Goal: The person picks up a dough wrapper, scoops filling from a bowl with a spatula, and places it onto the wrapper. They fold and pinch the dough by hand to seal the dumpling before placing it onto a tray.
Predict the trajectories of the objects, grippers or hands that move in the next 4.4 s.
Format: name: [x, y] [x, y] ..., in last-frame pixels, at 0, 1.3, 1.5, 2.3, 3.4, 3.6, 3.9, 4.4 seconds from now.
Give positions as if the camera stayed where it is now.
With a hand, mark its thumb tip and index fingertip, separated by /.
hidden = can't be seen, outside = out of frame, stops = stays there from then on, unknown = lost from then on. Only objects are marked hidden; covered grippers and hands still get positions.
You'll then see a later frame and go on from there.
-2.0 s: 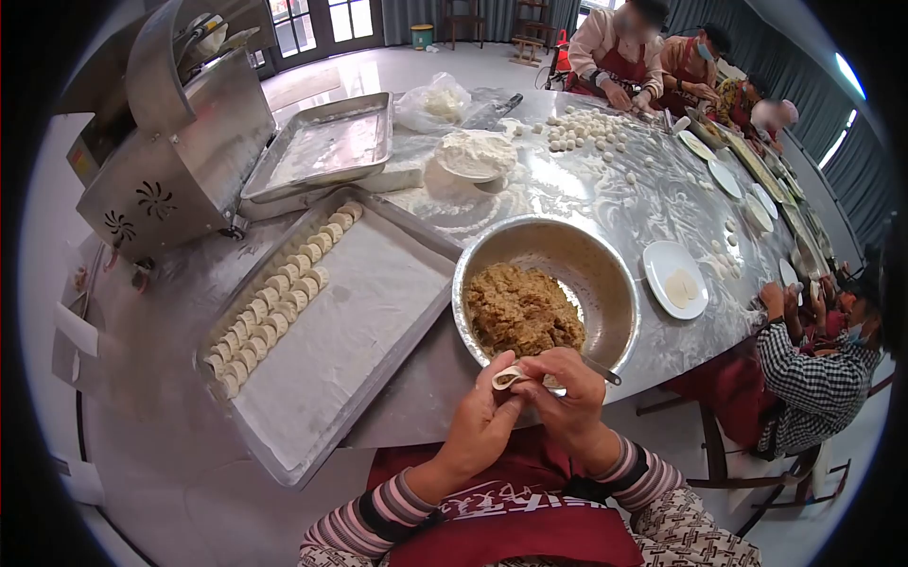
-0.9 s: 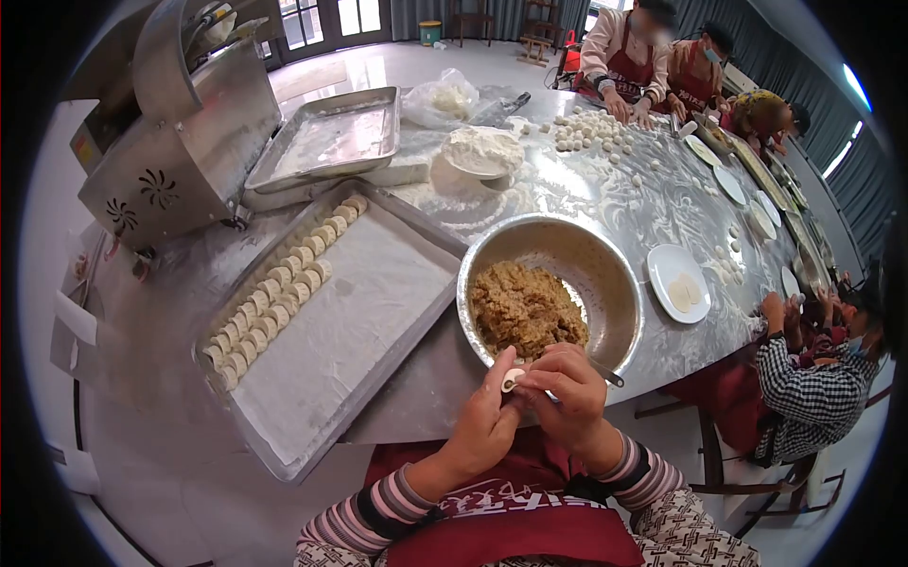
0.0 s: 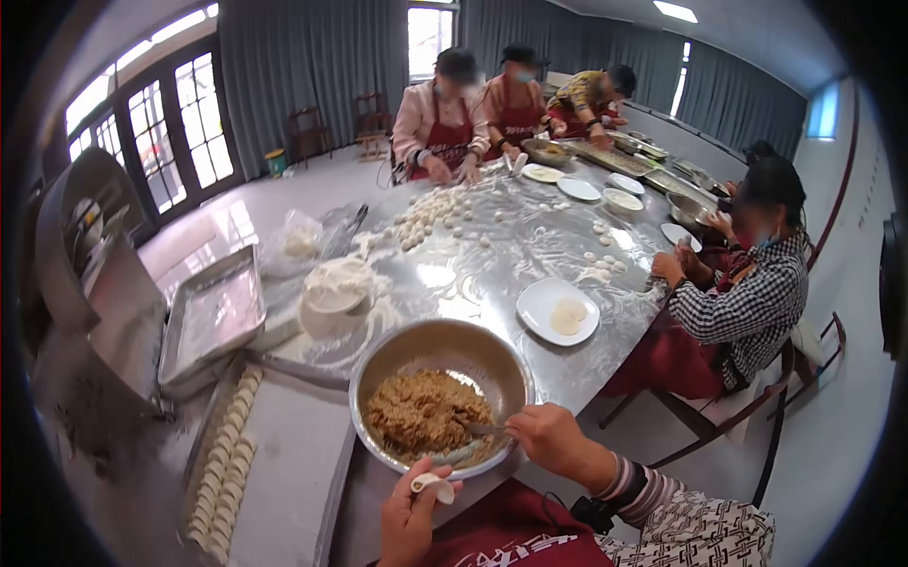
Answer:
flat metal spatula: [490, 428] [472, 453] [470, 457] [470, 441] [489, 418] stops
right hand: [509, 435]/[512, 425] [517, 436]/[504, 432] [508, 444]/[497, 441] [496, 415]/[483, 424] [430, 492]/[420, 466] [430, 495]/[417, 486] [432, 484]/[423, 471] [423, 501]/[400, 468]

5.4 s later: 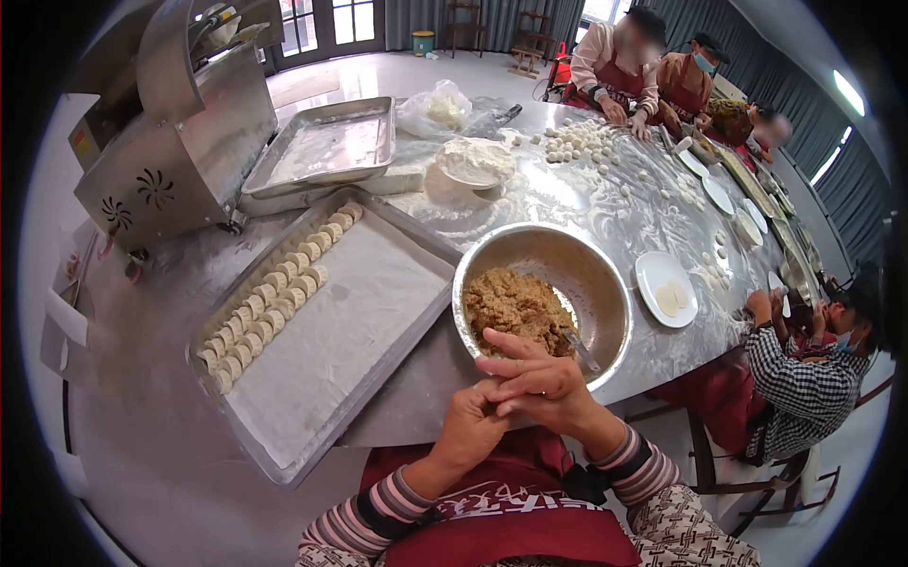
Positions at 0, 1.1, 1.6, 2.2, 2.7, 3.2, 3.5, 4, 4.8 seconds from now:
left hand: [522, 407]/[528, 385] [514, 397]/[515, 359] [515, 392]/[516, 358] [525, 384]/[519, 357] [527, 387]/[521, 353] [480, 357]/[530, 358] [476, 351]/[531, 366] [477, 350]/[535, 368] [478, 345]/[533, 356]
right hand: [500, 417]/[493, 397] [504, 403]/[497, 373] [507, 397]/[504, 361] [518, 382]/[521, 346] [524, 378]/[524, 349] [520, 391]/[515, 367] [520, 391]/[514, 375] [514, 400]/[502, 392] [504, 411]/[504, 405]

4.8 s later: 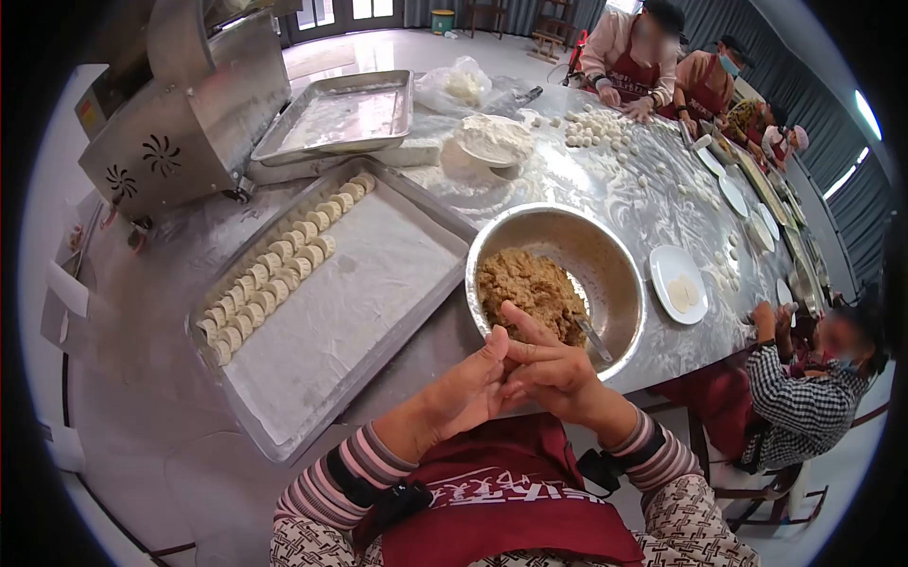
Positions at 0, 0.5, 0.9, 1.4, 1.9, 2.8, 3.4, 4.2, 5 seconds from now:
folded dumpling: hidden hidden [501, 383] [503, 375] [507, 373] [309, 361] [336, 228] [337, 230] [341, 234]
left hand: [493, 326]/[548, 341] [475, 326]/[539, 348] [468, 336]/[535, 349] [460, 347]/[516, 345] [459, 344]/[514, 340] [267, 335]/[325, 331] [333, 403]/[331, 379] [329, 397]/[329, 376] [323, 393]/[327, 378]
right hand: [514, 397]/[515, 391] [512, 405]/[498, 376] [512, 398]/[501, 367] [504, 382]/[501, 353] [512, 376]/[516, 340] [333, 355]/[296, 336] [339, 225]/[347, 223] [336, 233]/[343, 225] [659, 304]/[682, 289]

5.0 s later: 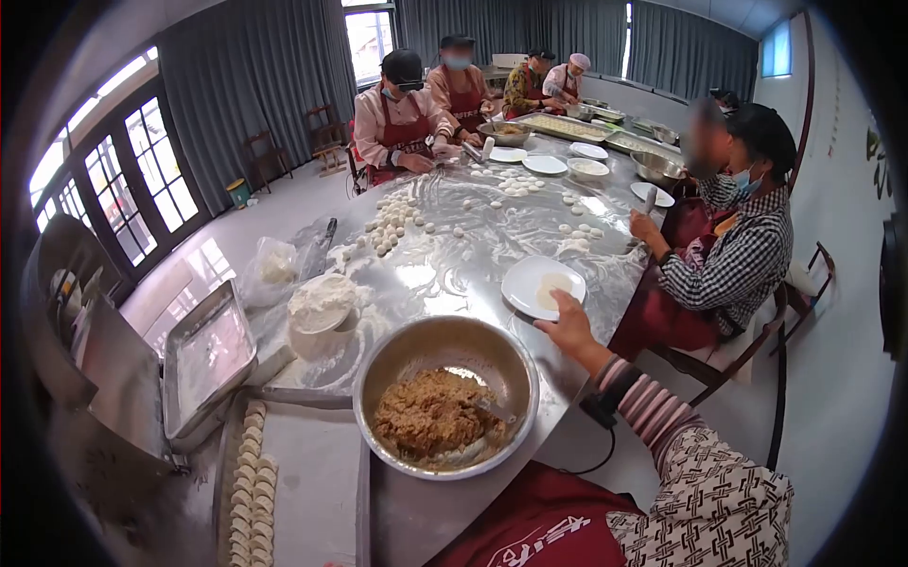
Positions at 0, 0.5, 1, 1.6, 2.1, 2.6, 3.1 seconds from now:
round dough wrapper: [553, 289] [538, 297] [538, 298] [510, 296] [412, 454] [426, 458] [437, 468]
left hand: outside [360, 543]/[357, 532] [376, 534]/[373, 521] [429, 483]/[435, 467] [401, 455]/[411, 437] [411, 449]/[415, 450] [424, 454]/[430, 455]
right hand: [532, 327]/[540, 299] [527, 324]/[535, 290] [533, 325]/[532, 314] [509, 297]/[505, 292] [443, 477]/[423, 455] [423, 437]/[417, 426] [422, 444]/[418, 436]

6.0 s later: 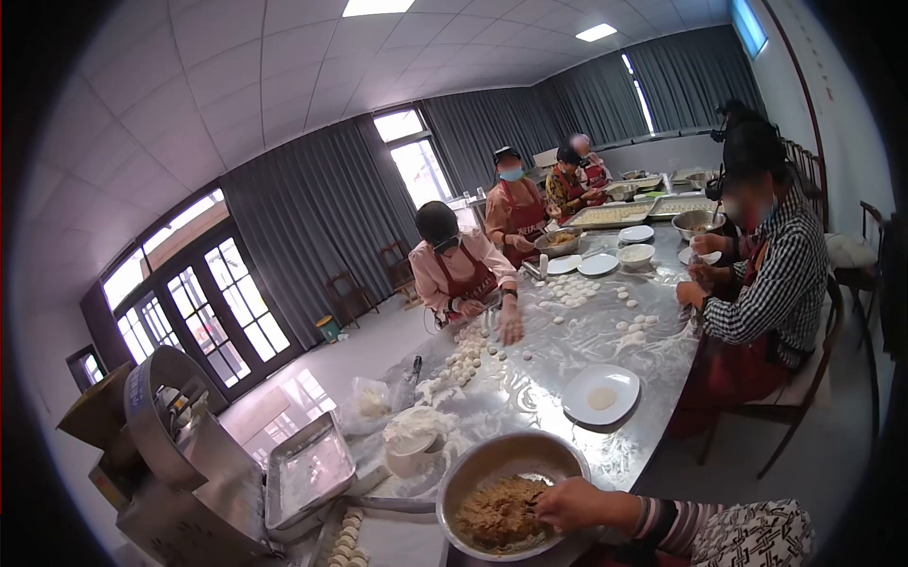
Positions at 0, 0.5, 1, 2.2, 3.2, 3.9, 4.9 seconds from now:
flat metal spatula: hidden hidden [534, 500] [512, 517] [511, 519] [510, 512] [489, 543]
round dough wrapper: hidden hidden outside outside outside outside [480, 535]

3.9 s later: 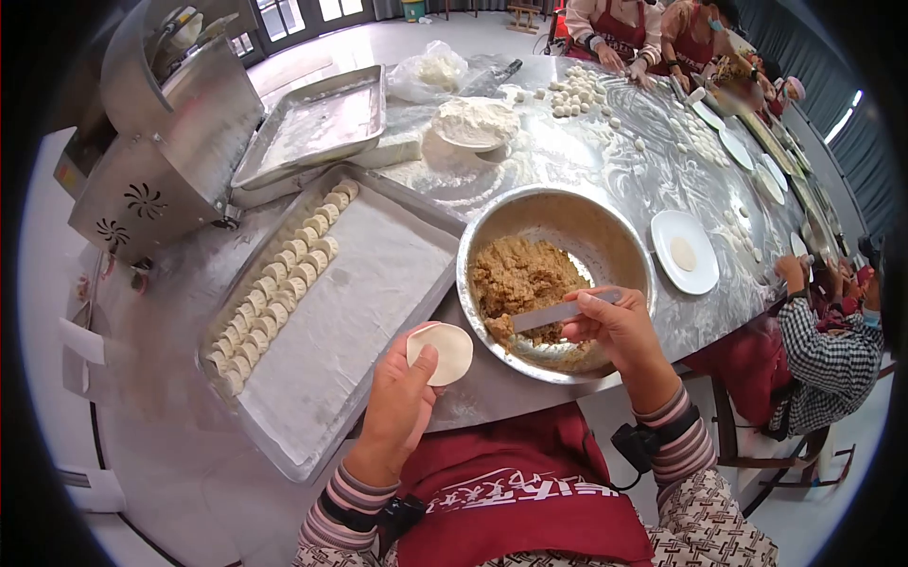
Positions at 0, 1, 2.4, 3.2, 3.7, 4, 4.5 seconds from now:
flat metal spatula: [562, 310] [531, 349] [572, 329] [524, 374] [549, 371] [634, 331] hidden
round dough wrapper: [440, 353] [514, 319] [516, 345] [510, 335] [505, 331] [489, 334] [507, 357]
left hand: [435, 348]/[443, 328] [464, 292]/[513, 282] [471, 301]/[535, 315] [455, 306]/[513, 302] [454, 302]/[509, 296] [434, 306]/[494, 298] [461, 329]/[506, 327]
right hand: [584, 296]/[571, 298] [547, 390]/[546, 377] [618, 300]/[606, 303] [546, 422]/[544, 413] [567, 423]/[564, 418] [652, 331]/[655, 326] [584, 381]/[594, 353]

